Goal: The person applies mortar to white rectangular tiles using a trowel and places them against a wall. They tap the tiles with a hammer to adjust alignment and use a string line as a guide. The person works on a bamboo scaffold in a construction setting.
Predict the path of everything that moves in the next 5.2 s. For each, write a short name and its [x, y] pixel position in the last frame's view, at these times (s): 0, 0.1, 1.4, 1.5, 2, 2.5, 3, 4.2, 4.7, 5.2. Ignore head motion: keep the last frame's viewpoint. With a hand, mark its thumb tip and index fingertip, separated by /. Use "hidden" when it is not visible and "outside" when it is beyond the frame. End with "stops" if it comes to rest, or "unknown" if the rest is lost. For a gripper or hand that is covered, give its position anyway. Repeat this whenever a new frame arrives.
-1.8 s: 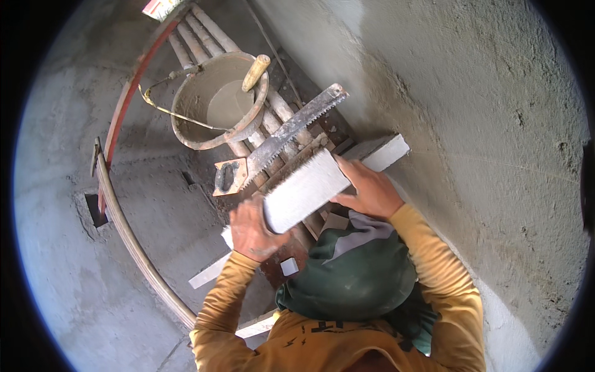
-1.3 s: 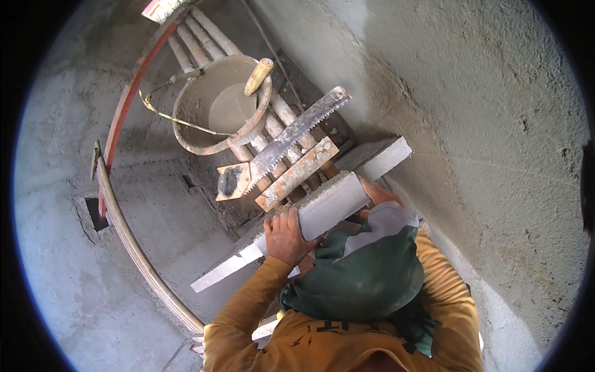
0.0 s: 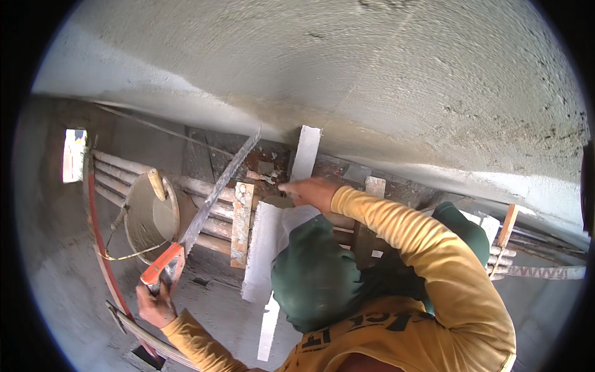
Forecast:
white rectangular block: [264, 251] [264, 251] [264, 251] [264, 251] [264, 251] [264, 251] [264, 251] [275, 230] stops
hand saw with orange handle: [197, 223] [195, 222] [531, 242] [528, 244] [510, 259] [494, 254] [485, 250] hidden hidden hidden
thin string line: [358, 73] [358, 73] hidden hidden hidden hidden hidden [412, 99] [349, 122] [353, 127]
left hand: [160, 279]/[148, 282] [152, 274]/[138, 273] [425, 199]/[439, 172] [413, 198]/[425, 174] [344, 173]/[338, 155] [335, 161]/[326, 144] [304, 152]/[287, 139] [275, 252]/[252, 243] [278, 256]/[255, 247] [277, 256]/[254, 247]
right hand: [293, 206]/[278, 192] [288, 190]/[276, 177] [519, 244]/[520, 236] [518, 250]/[519, 242] [495, 263]/[503, 258] [483, 262]/[487, 260] [482, 259]/[485, 260] [330, 137]/[332, 141] [328, 132]/[326, 135] [327, 133]/[325, 136]

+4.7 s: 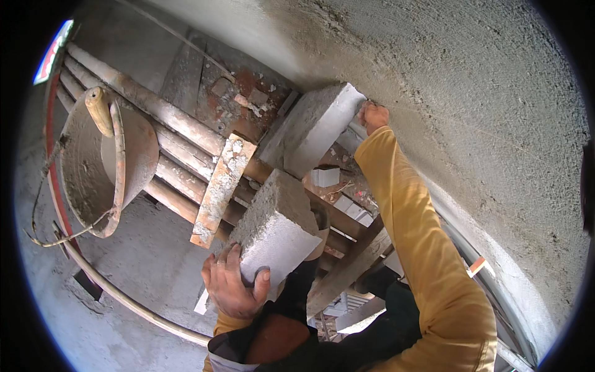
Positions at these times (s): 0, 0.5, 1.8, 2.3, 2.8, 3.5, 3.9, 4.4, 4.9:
white rectangular block: [273, 234] [276, 234] [274, 233] [267, 234] [262, 233] [256, 248] [253, 257] stops
thin string line: [395, 105] [396, 113] [411, 111] [451, 84] [439, 61] [481, 95] [268, 306] [280, 280] [477, 106]
left hand: [266, 270]/[234, 247] [265, 270]/[233, 247] [264, 262]/[232, 240] [252, 254]/[227, 235] [246, 253]/[217, 235] [393, 301]/[420, 279] [190, 355]/[191, 341] [226, 300]/[226, 302] [287, 249]/[287, 233]
right hand: [366, 102]/[361, 104] [364, 102]/[360, 104] [379, 135]/[376, 137] [439, 190]/[435, 186] [461, 211]/[456, 207] [414, 286]/[409, 278] [375, 283]/[368, 273] [362, 210]/[359, 202] [309, 239]/[305, 230]

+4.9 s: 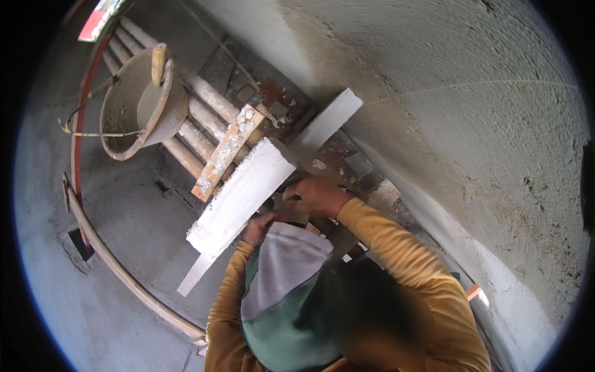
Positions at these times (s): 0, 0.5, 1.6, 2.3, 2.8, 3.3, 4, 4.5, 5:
white rectangular block: [242, 200] [242, 200] [238, 171] [191, 125] [185, 131] [192, 132] stops
metal-handled hammer: hidden hidden hidden hidden hidden hidden [405, 335] [408, 337] [424, 216]
thin string line: [437, 88] [450, 75] [489, 84] stops
left hand: [275, 226]/[278, 211] [233, 239]/[227, 233] [230, 216]/[201, 170] [184, 156]/[160, 121] [182, 148]/[155, 125] [332, 112]/[342, 77] [367, 152]/[373, 133] [299, 162]/[292, 142] [260, 152]/[250, 140]
right hand: [293, 204]/[291, 198] [332, 186]/[330, 177] [416, 208]/[420, 198] [412, 224]/[416, 210] [411, 225]/[415, 211] [452, 249]/[458, 234] [400, 337]/[398, 340] [395, 341]/[395, 345] [432, 248]/[437, 241]

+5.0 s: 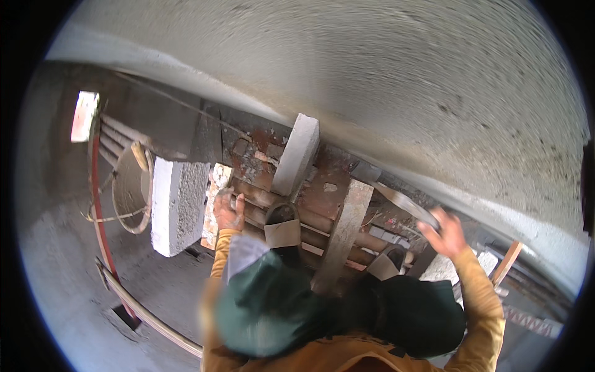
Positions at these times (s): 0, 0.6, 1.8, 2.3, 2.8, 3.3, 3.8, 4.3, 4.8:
metal-handled hammer: [402, 200] [313, 140] [311, 179] [359, 191] [465, 250] [427, 279] hidden hidden hidden
left hand: [242, 197]/[232, 190] [241, 296]/[235, 294] [251, 287]/[245, 285] [258, 217]/[253, 212] [267, 193]/[269, 188] [269, 186]/[273, 184] [279, 187]/[275, 181] [146, 222]/[136, 231] [165, 234]/[155, 234]
right hand: [420, 227]/[427, 219] [320, 151]/[332, 143] [319, 179]/[322, 170] [380, 202]/[389, 189] [456, 272]/[457, 273] [414, 291]/[419, 294] [452, 262]/[450, 259] [297, 190]/[296, 170] [159, 147]/[164, 127]

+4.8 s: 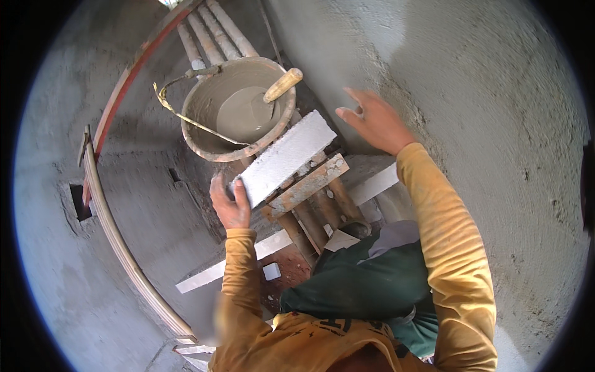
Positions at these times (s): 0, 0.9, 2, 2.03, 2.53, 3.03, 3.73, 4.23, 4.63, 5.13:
white rectangular block: [283, 159] [285, 167] [284, 169] [284, 166] [285, 160] [317, 146] [314, 147] [290, 158] [282, 162] [288, 163]
trowel with wooden handle: [271, 96] [271, 96] [347, 112] [350, 110] [376, 102] [341, 162] [356, 157] [393, 120] [348, 145] [299, 80]
left hand: [245, 182]/[224, 172] [272, 209]/[231, 189] [270, 207]/[230, 187] [270, 206]/[229, 186] [268, 207]/[234, 184] [304, 191]/[266, 165] [300, 195]/[263, 168] [274, 208]/[244, 181] [259, 207]/[229, 180] [271, 208]/[241, 181]
right hand: [344, 112]/[350, 93] [298, 85]/[309, 61] [403, 129]/[388, 103] [410, 131]/[398, 103] [411, 150]/[412, 127] [356, 196]/[367, 178] [368, 201]/[381, 182] [397, 171]/[406, 165] [357, 180]/[366, 181] [333, 108]/[346, 95]

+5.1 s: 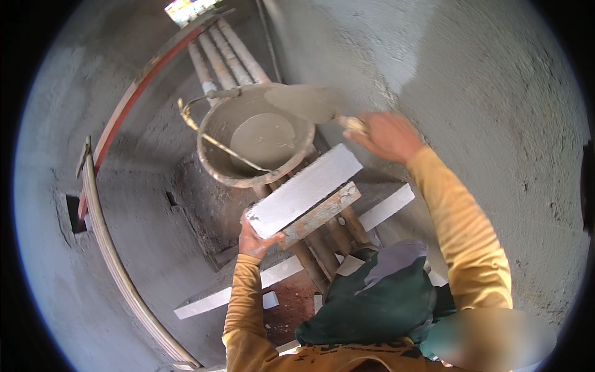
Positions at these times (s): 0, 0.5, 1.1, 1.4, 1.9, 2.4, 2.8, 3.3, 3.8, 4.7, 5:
trowel with wooden handle: [321, 110] [269, 157] [303, 132] [317, 170] [346, 165] [286, 130] [272, 141] [345, 129] [373, 153] [335, 225] [372, 159]
right hand: [353, 138]/[363, 126] [283, 156]/[293, 146] [339, 130]/[348, 130] [375, 177]/[370, 161] [401, 181]/[391, 157] [300, 128]/[304, 122] [292, 132]/[309, 134] [392, 135]/[388, 124] [413, 177]/[413, 159] [373, 244]/[376, 229] [412, 185]/[412, 168]

